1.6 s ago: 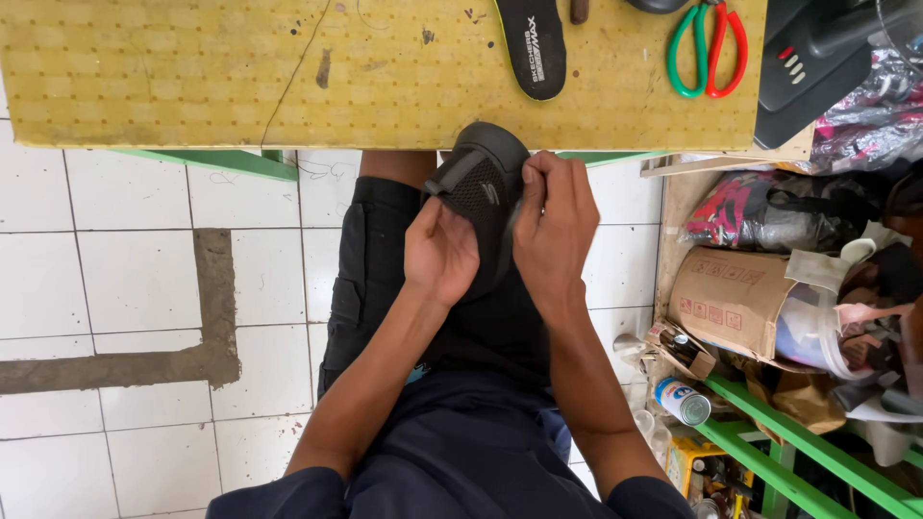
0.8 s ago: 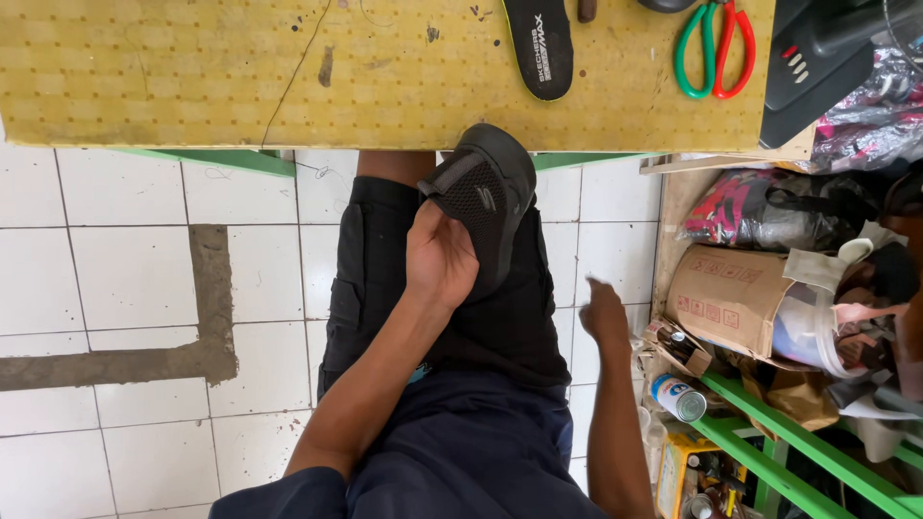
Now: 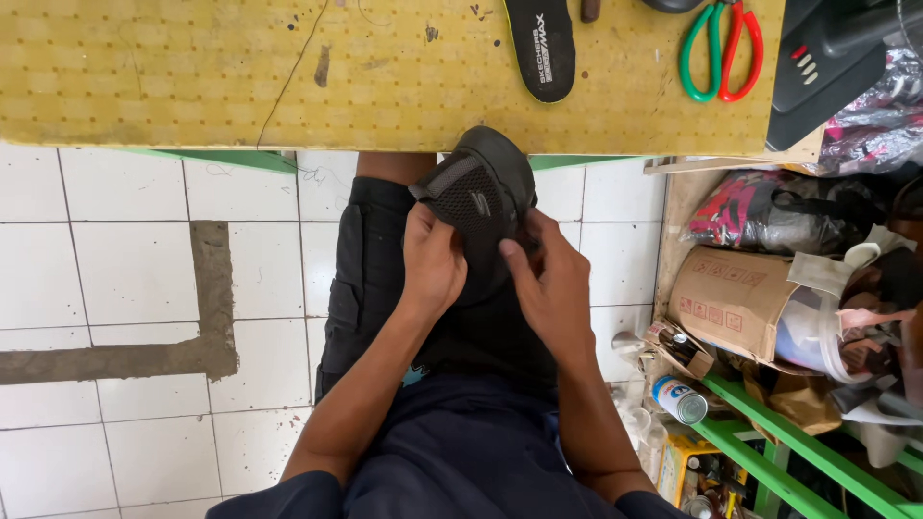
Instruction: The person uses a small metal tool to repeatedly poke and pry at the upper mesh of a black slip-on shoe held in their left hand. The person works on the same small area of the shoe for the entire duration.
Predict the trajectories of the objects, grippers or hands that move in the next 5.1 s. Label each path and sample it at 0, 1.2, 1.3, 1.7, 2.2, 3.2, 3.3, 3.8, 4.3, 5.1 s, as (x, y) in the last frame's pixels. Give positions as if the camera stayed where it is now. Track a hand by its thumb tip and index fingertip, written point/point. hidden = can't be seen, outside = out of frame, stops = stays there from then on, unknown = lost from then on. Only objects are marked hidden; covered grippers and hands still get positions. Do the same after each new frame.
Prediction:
black slip-on shoe: (485, 211) (476, 209) (477, 210) (480, 215) (479, 211) (480, 206) (479, 205) (473, 211) (472, 233) (469, 236)
small metal awl with handle: hidden hidden hidden (615, 220) (539, 256) (540, 239) (540, 227) (534, 207) (521, 186) (505, 195)
left hand: (460, 198)/(479, 190) (450, 222)/(461, 239) (452, 219)/(459, 245) (459, 238)/(479, 213) (484, 222)/(489, 208) (484, 222)/(489, 214) (482, 221)/(490, 215) (481, 237)/(492, 246) (467, 238)/(472, 243) (464, 233)/(475, 259)
right hand: (510, 244)/(523, 221) (479, 235)/(523, 257) (477, 232)/(523, 255) (600, 212)/(609, 186) (521, 243)/(509, 218) (526, 218)/(507, 207) (523, 212)/(508, 209) (511, 206)/(528, 214) (524, 196)/(521, 200) (513, 193)/(510, 207)

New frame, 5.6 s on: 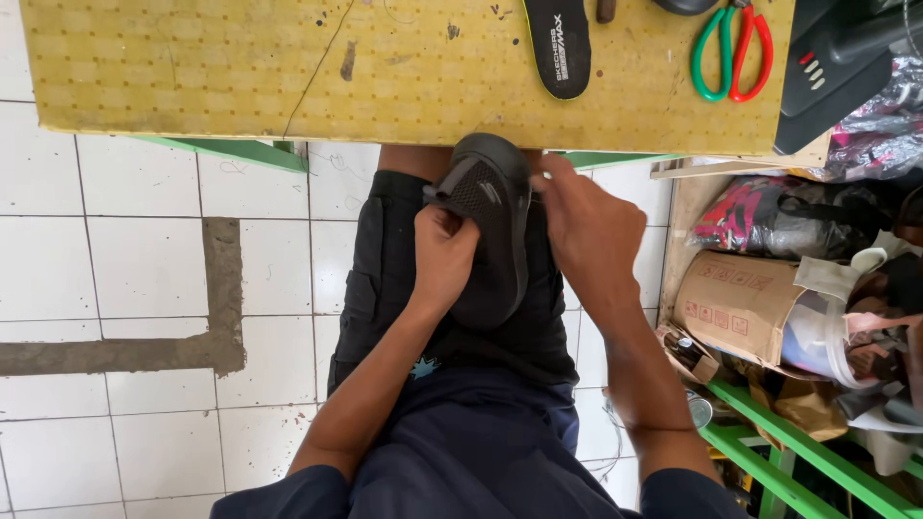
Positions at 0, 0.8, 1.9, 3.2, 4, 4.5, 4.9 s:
small metal awl with handle: (547, 177) (581, 217) hidden (517, 240) (556, 240) hidden hidden
left hand: (472, 220)/(484, 253) (474, 224)/(494, 234) (444, 203)/(459, 192) (478, 210)/(477, 232) (427, 215)/(443, 208) (441, 210)/(450, 208) (448, 224)/(469, 210)
right hand: (543, 182)/(545, 179) (544, 205)/(540, 200) (588, 387)/(601, 386) (484, 222)/(486, 204) (573, 213)/(564, 173) (630, 306)/(631, 306) (500, 250)/(518, 221)

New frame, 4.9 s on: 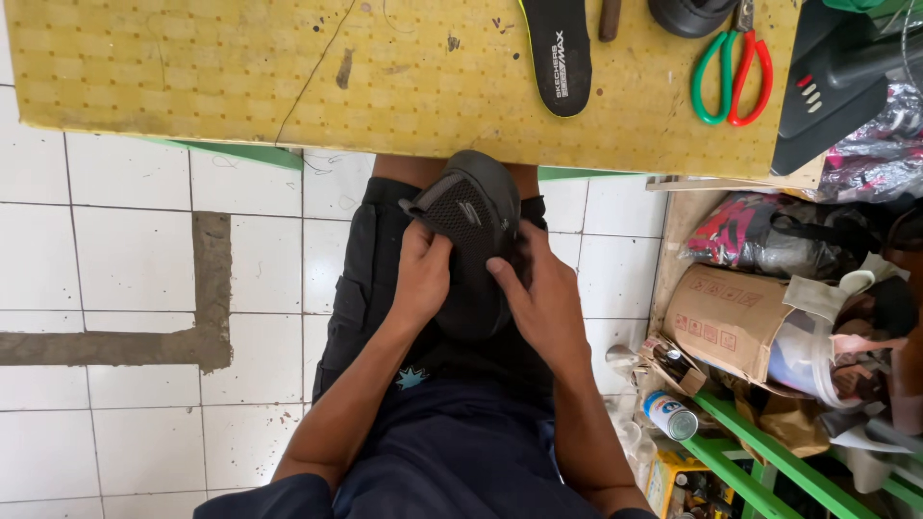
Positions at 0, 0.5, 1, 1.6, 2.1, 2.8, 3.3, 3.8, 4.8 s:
small metal awl with handle: hidden hidden hidden (586, 262) (533, 264) (529, 246) (523, 226) (526, 223) hidden
left hand: (443, 232)/(465, 219) (468, 215)/(491, 222) (450, 229)/(457, 244) (467, 224)/(458, 255) (463, 217)/(466, 238) (461, 220)/(464, 233) (470, 219)/(476, 242) (467, 256)/(476, 257) (468, 237)/(475, 244)
right hand: (495, 263)/(515, 234) (480, 252)/(514, 235) (481, 243)/(516, 277) (594, 215)/(599, 209) (512, 250)/(496, 226) (511, 234)/(498, 222) (505, 222)/(500, 224) (509, 221)/(521, 236) (508, 218)/(514, 231)

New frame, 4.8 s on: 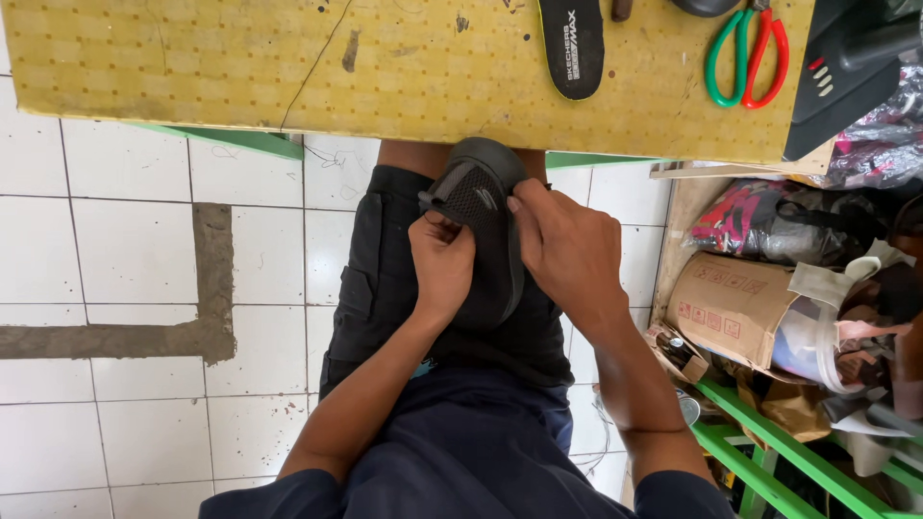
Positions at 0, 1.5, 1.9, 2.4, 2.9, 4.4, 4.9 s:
small metal awl with handle: hidden (541, 233) (581, 316) (562, 302) (541, 288) hidden (529, 247)
left hand: (473, 226)/(480, 233) (473, 229)/(495, 230) (460, 234)/(471, 265) (433, 207)/(454, 191) (441, 218)/(457, 260) (472, 209)/(462, 247) (469, 210)/(469, 233)
right hand: (516, 205)/(522, 218) (533, 206)/(525, 193) (563, 349)/(562, 351) (610, 320)/(620, 288) (489, 303)/(519, 313) (633, 215)/(629, 187) (513, 232)/(500, 218)

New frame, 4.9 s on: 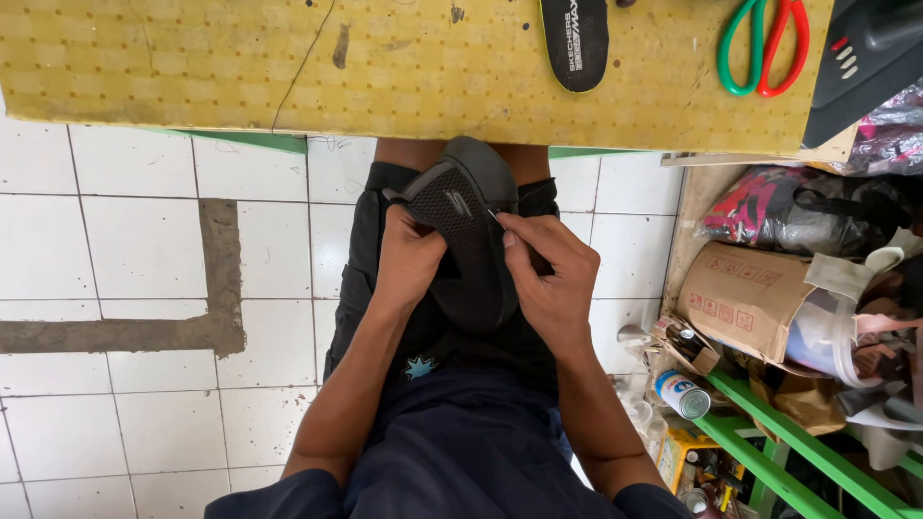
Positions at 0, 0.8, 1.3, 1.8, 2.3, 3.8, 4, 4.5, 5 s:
small metal awl with handle: (528, 251) (524, 222) (526, 215) (508, 206) (532, 228) (545, 235) (536, 231) hidden hidden
left hand: (466, 212)/(466, 235) (467, 217)/(475, 239) (461, 232)/(453, 237) (447, 227)/(474, 243) (453, 236)/(470, 248) (462, 276)/(463, 288) (450, 268)/(467, 277) (428, 230)/(441, 194) (444, 215)/(455, 198)
right hand: (511, 236)/(498, 221) (505, 218)/(502, 215) (524, 216)/(523, 225) (515, 208)/(513, 219) (506, 208)/(519, 225) (522, 206)/(518, 197) (527, 203)/(517, 207) (640, 344)/(649, 337) (505, 242)/(512, 223)

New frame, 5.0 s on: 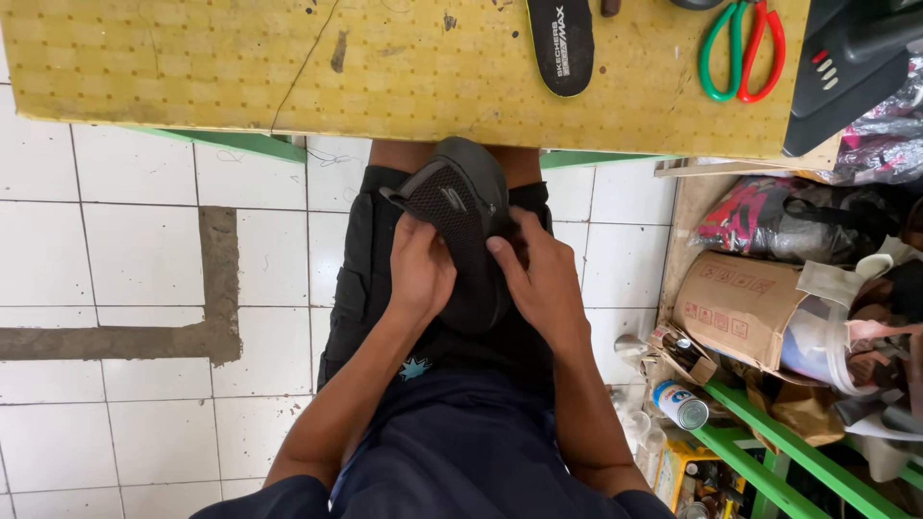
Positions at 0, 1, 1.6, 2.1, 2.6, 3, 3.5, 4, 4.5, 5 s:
small metal awl with handle: hidden hidden (555, 265) (569, 261) (520, 249) (514, 243) (513, 242) (497, 219) stops
left hand: (438, 214)/(448, 198) (448, 223)/(425, 259) (333, 262)/(361, 240) (222, 242)/(180, 218) (446, 246)/(460, 261) (435, 241)/(438, 268) (434, 244)/(443, 260) (440, 240)/(445, 270) (430, 242)/(438, 243) (423, 238)/(434, 240)
right hand: (496, 240)/(504, 222) (465, 243)/(517, 277) (564, 220)/(566, 215) (561, 260)/(564, 222) (510, 239)/(495, 220) (500, 234)/(485, 220) (502, 232)/(482, 223) (479, 217)/(485, 224) (498, 219)/(496, 227) (498, 222)/(493, 230)

